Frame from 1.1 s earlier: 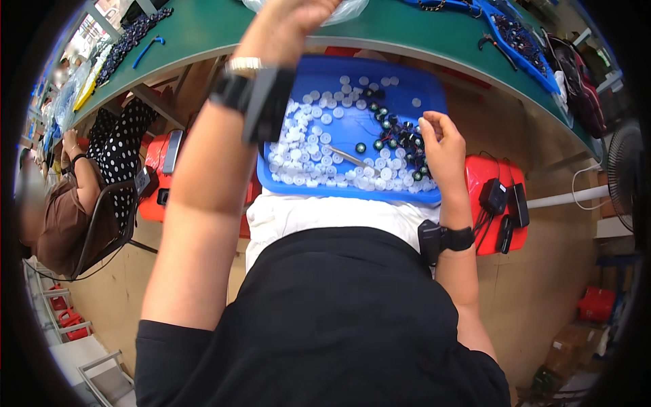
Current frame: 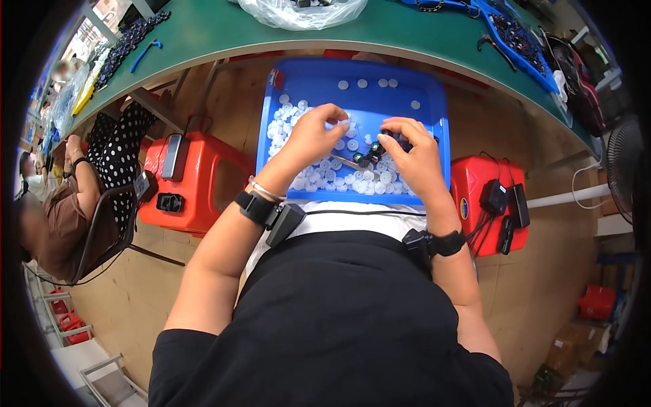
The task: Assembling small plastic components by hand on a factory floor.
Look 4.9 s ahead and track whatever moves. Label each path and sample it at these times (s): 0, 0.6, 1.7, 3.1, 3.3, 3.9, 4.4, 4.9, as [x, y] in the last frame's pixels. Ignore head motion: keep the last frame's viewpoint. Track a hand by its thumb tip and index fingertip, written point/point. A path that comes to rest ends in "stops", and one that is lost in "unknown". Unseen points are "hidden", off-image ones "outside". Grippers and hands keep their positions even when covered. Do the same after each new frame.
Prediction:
small white plastic disc: [344, 125] [357, 151] [354, 149] [353, 149] [353, 149] [319, 131] [314, 133] [324, 133]
small black wired component: [388, 134] [369, 157] [366, 150] [364, 152] [363, 151] hidden hidden hidden
metal tweezers: [348, 163] hidden hidden hidden hidden [347, 157] [348, 138] [347, 150]
left hand: [347, 127]/[345, 120] [354, 148]/[362, 141] [346, 147]/[356, 139] [347, 146]/[356, 142] [345, 143]/[354, 140] [310, 126]/[319, 126] [305, 128]/[313, 126] [313, 129]/[322, 126]
right hand: [383, 140]/[386, 128] [373, 144]/[375, 146] [373, 153]/[375, 153] [371, 158]/[371, 158] [367, 158]/[366, 155] [355, 165]/[364, 162] [364, 153]/[369, 151] [364, 161]/[366, 162]

